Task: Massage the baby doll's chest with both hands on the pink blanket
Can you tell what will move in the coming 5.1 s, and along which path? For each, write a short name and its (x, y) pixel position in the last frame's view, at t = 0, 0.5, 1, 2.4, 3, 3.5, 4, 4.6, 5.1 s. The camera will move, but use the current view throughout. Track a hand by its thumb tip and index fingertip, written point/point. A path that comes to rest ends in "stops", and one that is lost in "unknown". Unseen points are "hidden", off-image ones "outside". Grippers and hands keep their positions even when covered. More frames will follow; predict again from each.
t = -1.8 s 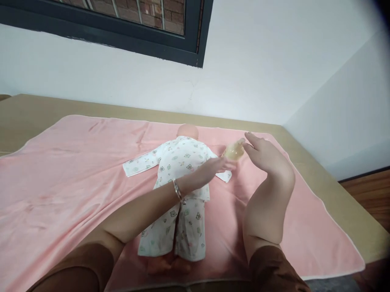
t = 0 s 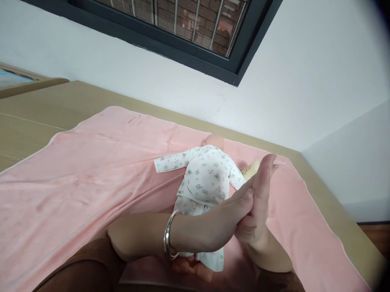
left hand: (261, 189)/(274, 167) (229, 164)/(239, 152) (267, 203)/(270, 171) (205, 149)/(209, 153) (206, 150)/(210, 151) (212, 157)/(210, 149) (211, 159)/(212, 151) (212, 164)/(211, 154) (212, 164)/(211, 154)
right hand: (229, 212)/(270, 169) (193, 250)/(235, 187) (225, 217)/(282, 177) (206, 165)/(205, 153) (208, 163)/(206, 151) (218, 156)/(221, 151) (216, 165)/(218, 157) stops

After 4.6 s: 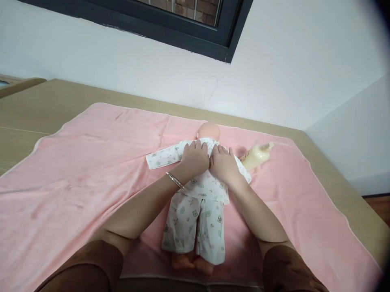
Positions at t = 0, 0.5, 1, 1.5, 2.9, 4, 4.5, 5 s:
left hand: (206, 153)/(205, 143) (206, 154)/(206, 143) (208, 147)/(203, 139) (207, 147)/(204, 139) (209, 151)/(205, 150) (206, 150)/(206, 146) (205, 145)/(205, 143) (204, 145)/(205, 142)
right hand: (212, 154)/(215, 144) (213, 153)/(214, 145) (213, 146)/(214, 141) (213, 147)/(214, 141) (214, 153)/(214, 156) (211, 149)/(212, 143) stops

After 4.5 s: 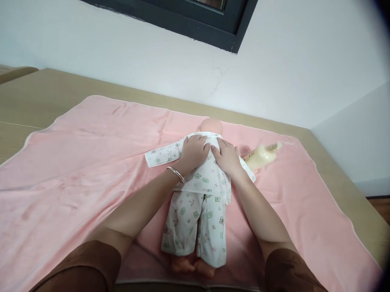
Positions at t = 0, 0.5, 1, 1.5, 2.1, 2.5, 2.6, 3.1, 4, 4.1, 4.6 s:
right hand: (213, 145)/(215, 138) (213, 145)/(216, 138) (213, 145)/(216, 138) (212, 145)/(215, 138) (215, 146)/(217, 140) (213, 146)/(217, 137) (214, 147)/(217, 138) (215, 148)/(217, 137) (211, 150)/(215, 136) (208, 152)/(208, 139) (208, 152)/(206, 140)

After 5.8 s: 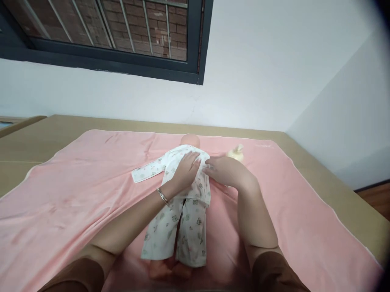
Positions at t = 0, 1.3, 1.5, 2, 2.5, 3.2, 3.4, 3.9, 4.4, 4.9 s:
left hand: (199, 158)/(202, 154) (201, 153)/(219, 159) (186, 148)/(204, 153) (171, 141)/(186, 143) (177, 146)/(190, 148) (180, 150)/(190, 153) (182, 151)/(192, 154) (171, 143)/(189, 146) unknown
right hand: (205, 168)/(208, 170) (223, 150)/(229, 156) (223, 149)/(231, 145) (228, 150)/(237, 149) (231, 146)/(237, 145) (225, 148)/(232, 144) (218, 153)/(225, 146) (155, 206)/(154, 171) (166, 197)/(160, 161) (144, 238)/(132, 196)

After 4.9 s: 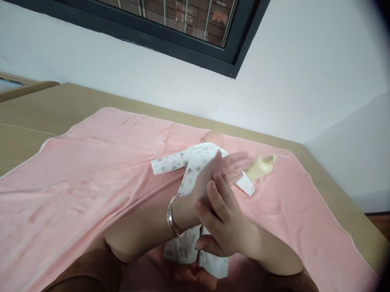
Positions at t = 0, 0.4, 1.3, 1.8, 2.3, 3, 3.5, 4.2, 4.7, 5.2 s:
baby doll in white patterned pajamas: (193, 188) (193, 188) (205, 190) stops
left hand: (214, 151)/(242, 153) (213, 152)/(238, 151) (205, 146)/(209, 151) (203, 148)/(208, 150) (206, 152)/(208, 148) (210, 156)/(210, 156) (210, 156)/(211, 149) (213, 157)/(215, 154) (209, 156)/(209, 148) (209, 155)/(210, 148)
right hand: (193, 251)/(193, 206) (207, 204)/(204, 170) (211, 162)/(214, 154) (208, 165)/(211, 153) (216, 158)/(223, 152) (216, 160)/(217, 154) (216, 157)/(218, 150) stops

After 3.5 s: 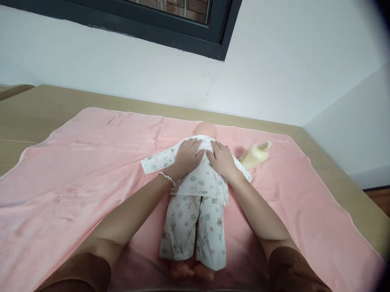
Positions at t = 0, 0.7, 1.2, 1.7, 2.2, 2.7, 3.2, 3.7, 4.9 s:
right hand: (208, 151)/(210, 142) (208, 152)/(209, 143) (207, 151)/(210, 142) (207, 151)/(211, 142) (207, 152)/(211, 143) (208, 150)/(211, 142) (206, 152)/(212, 142) (207, 155)/(208, 152) (206, 152)/(212, 142)

